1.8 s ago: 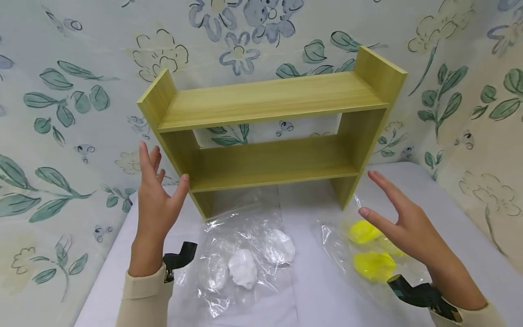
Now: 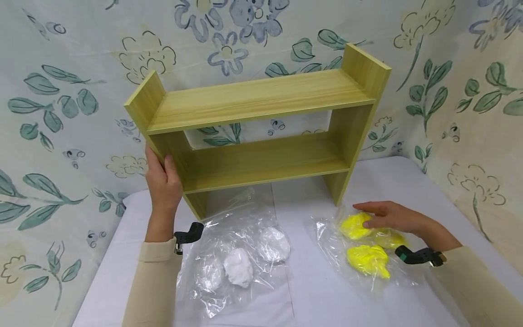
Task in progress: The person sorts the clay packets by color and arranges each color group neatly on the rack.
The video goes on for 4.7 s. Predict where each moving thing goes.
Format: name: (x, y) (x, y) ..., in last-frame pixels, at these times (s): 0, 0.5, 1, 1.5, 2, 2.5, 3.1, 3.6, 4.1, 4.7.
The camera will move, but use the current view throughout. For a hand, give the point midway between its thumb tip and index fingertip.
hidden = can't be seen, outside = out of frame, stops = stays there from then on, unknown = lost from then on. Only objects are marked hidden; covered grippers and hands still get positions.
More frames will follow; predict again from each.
yellow clay packet in clear bag: (356, 226) (357, 227) (357, 226) (357, 223) (358, 217) (358, 211) (358, 213) (362, 197) (359, 169) (358, 110)
left hand: (166, 145) (166, 146) (166, 147) (166, 148) (166, 148) (167, 145) (151, 115) (145, 101) stops
right hand: (364, 217) (363, 227) (362, 223) (364, 219) (366, 214) (366, 209) (364, 211) (372, 193) (379, 167) (386, 107)

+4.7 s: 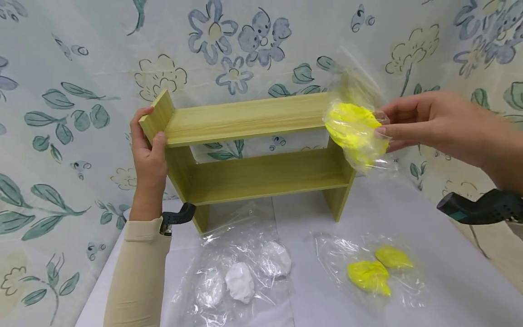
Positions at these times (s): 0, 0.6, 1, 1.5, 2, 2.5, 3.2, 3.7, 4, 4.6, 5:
yellow clay packet in clear bag: (355, 130) (336, 93) (319, 95) (320, 99) stops
right hand: (381, 127) (357, 83) (338, 83) (339, 85) (345, 84) (372, 102) (369, 175) (368, 209) (376, 223) (398, 233) (398, 239)

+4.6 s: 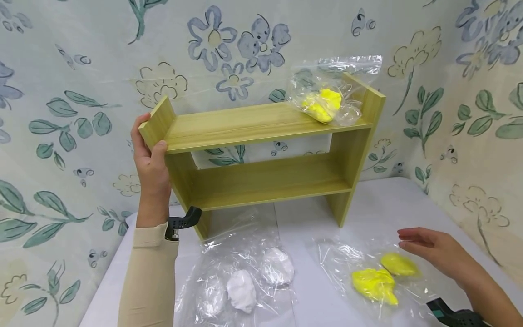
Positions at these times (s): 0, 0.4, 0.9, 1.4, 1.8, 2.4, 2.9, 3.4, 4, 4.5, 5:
smaller yellow clay packet in clear bag: (399, 264) (399, 264) (399, 264) (398, 265) (398, 267) (397, 264) (397, 252) (399, 236) (396, 221) (383, 210) (365, 209)
right hand: (404, 239) (404, 245) (402, 254) (402, 263) (398, 267) (396, 266) (399, 254) (409, 236) (407, 222) (397, 209) (378, 205)

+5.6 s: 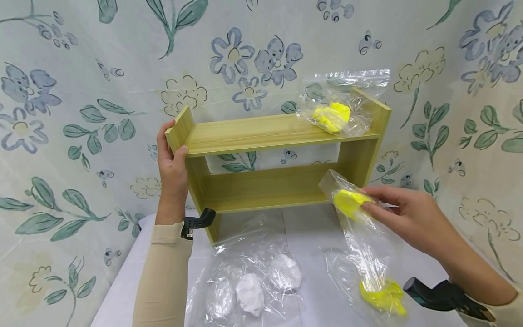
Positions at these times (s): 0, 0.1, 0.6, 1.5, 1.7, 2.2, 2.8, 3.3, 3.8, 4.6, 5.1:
smaller yellow clay packet in clear bag: (351, 203) (346, 199) (329, 187) (290, 144) (281, 130) (263, 104) (264, 110) (265, 124) (264, 128) (263, 126) (272, 122)
right hand: (366, 202) (361, 199) (345, 185) (307, 141) (296, 126) (275, 100) (272, 104) (270, 120) (270, 128) (262, 125) (272, 122)

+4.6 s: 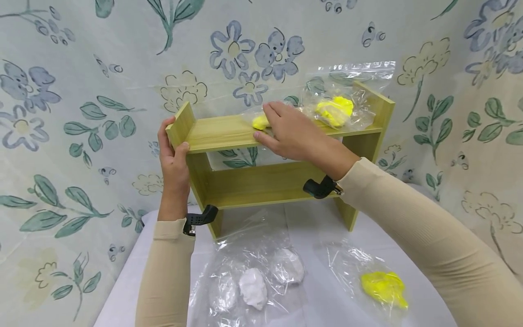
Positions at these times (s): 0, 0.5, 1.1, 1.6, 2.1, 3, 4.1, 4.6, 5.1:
right hand: (263, 120) (274, 117) (317, 160) (359, 198) (371, 226) (368, 250) (380, 268) (379, 273) (372, 273)

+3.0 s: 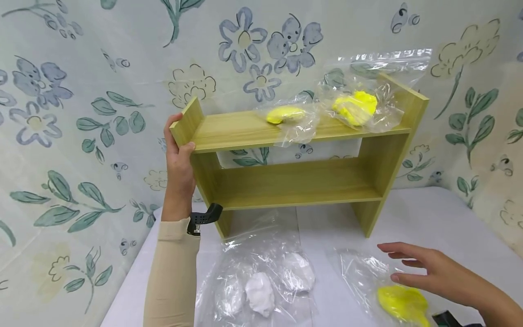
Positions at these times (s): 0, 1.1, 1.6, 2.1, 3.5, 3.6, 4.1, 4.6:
yellow clay packet in clear bag: (403, 303) (403, 303) (401, 305) (396, 300) (370, 275) (370, 274) (369, 268) (363, 262)
right hand: (388, 263) (400, 282) (399, 288) (392, 288) (371, 262) (371, 261) (373, 257) (368, 251)

